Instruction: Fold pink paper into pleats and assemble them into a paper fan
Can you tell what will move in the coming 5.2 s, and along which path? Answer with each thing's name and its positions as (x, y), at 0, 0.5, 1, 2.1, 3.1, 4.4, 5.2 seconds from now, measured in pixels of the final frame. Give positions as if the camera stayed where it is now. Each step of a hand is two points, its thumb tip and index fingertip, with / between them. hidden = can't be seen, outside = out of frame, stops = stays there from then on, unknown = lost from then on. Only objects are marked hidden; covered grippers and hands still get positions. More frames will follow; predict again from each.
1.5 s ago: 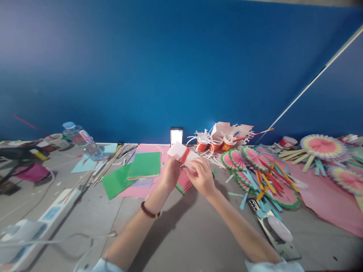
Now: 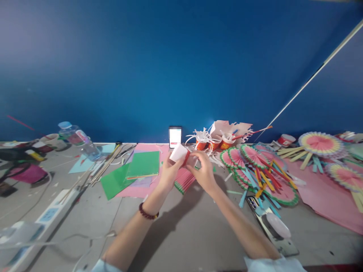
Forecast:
white block wound with red thread: (184, 157) (185, 158) (184, 158) (182, 164) (176, 163) (172, 182) (173, 176)
left hand: (185, 156)/(181, 150) (185, 157)/(181, 150) (183, 155)/(179, 150) (174, 151)/(175, 151) (171, 157)/(173, 151) (176, 154)/(188, 157) (176, 153)/(182, 156)
right hand: (187, 164)/(191, 156) (193, 157)/(193, 154) (194, 157)/(193, 156) (211, 149)/(211, 155) (228, 142)/(228, 149) (179, 186)/(177, 177) (178, 176)/(180, 180)

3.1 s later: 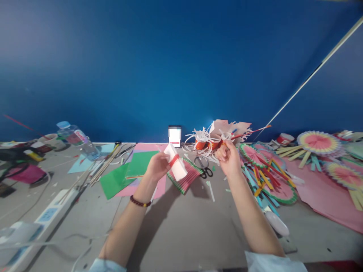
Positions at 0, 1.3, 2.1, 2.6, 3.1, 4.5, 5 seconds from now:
white block wound with red thread: (175, 162) (171, 181) (172, 175) (178, 158) (180, 161) (170, 164) (172, 160)
left hand: (170, 156)/(172, 150) (175, 153)/(186, 156) (175, 152)/(181, 155) (186, 159)/(186, 158) (187, 160)/(187, 160) (174, 158)/(180, 164) (177, 155)/(184, 153)
right hand: (226, 141)/(226, 148) (178, 185)/(176, 176) (177, 175)/(179, 179) unknown

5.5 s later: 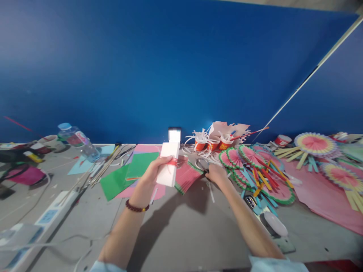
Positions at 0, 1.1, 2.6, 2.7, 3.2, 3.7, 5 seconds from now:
white block wound with red thread: (168, 163) (163, 158) (160, 155) (160, 154) (156, 152) (157, 150) (160, 151)
black-handled scissors: hidden (219, 168) (185, 171) (184, 171) (180, 171) (181, 170) (186, 169)
left hand: (173, 158)/(182, 158) (168, 153)/(177, 150) (164, 149)/(174, 150) (164, 148)/(172, 150) (162, 147)/(164, 150) (163, 147)/(165, 150) (168, 150)/(169, 152)

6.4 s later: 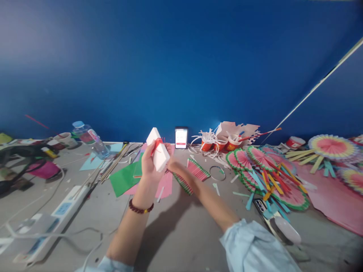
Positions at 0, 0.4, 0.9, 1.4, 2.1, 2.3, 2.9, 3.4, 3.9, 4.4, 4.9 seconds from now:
white block wound with red thread: (158, 148) (161, 147) (167, 150) (168, 158) stops
pleated pink paper with green edges: (193, 174) (193, 174) (193, 174) (193, 174) (205, 172) (205, 171) (207, 166) (226, 173) (228, 160) (223, 160) (218, 159)
piece of red thread: hidden (176, 156) (210, 153) (207, 158) (208, 159) (209, 159) (207, 159) (205, 159) (204, 159) (202, 160) (200, 160)
left hand: (156, 139)/(161, 143) (159, 140)/(164, 144) (168, 145)/(168, 147) (164, 157)/(159, 146) (200, 181)/(192, 171) (194, 178)/(193, 174) (194, 170)/(195, 171) (206, 168)/(206, 170) (202, 161)/(203, 161) (200, 161)/(199, 160) (199, 160)/(198, 159)

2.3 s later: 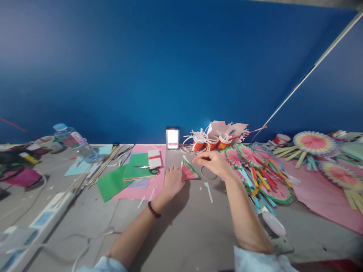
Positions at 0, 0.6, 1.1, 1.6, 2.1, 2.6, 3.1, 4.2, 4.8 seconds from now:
pleated pink paper with green edges: (185, 172) (186, 168) (188, 175) (183, 163) (181, 163) (180, 162) (180, 161) (181, 158) (179, 160)
piece of red thread: (193, 159) (192, 160) (191, 160) (189, 160) (187, 161) (185, 161) (185, 159) (179, 155) (183, 158)
left hand: (183, 179)/(181, 174) (182, 171)/(183, 172) (192, 169)/(192, 171) (187, 162)/(188, 162) (186, 162)/(185, 161) (185, 161)/(184, 160) (185, 160)/(185, 158) (169, 155)/(170, 153) (182, 159)/(182, 158)
right hand: (194, 160)/(193, 162) (194, 161)/(192, 162) (187, 162)/(184, 163) (190, 160)/(191, 167) (186, 161)/(188, 165) (186, 160)/(187, 163) (185, 158)/(187, 159) stops

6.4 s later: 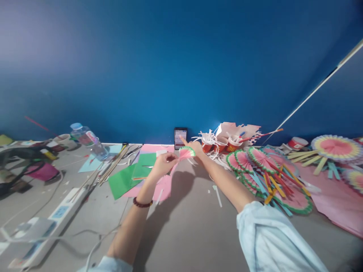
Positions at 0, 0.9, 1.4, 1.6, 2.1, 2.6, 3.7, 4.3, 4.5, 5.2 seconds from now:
pleated pink paper with green edges: (180, 158) (187, 162) (183, 156) (182, 156) (181, 158) (195, 182) (189, 163) (184, 159) (184, 159) (195, 178)
piece of red thread: hidden hidden (186, 160) (186, 158) (186, 159) hidden (192, 167) (189, 163) (189, 163) hidden
left hand: (181, 160)/(179, 162) (187, 163)/(185, 165) (183, 158)/(180, 160) (182, 157)/(180, 159) (182, 158)/(180, 159) (194, 182)/(192, 184) (189, 165)/(188, 165) (186, 159)/(184, 161) (186, 159)/(184, 162) (195, 179)/(193, 179)

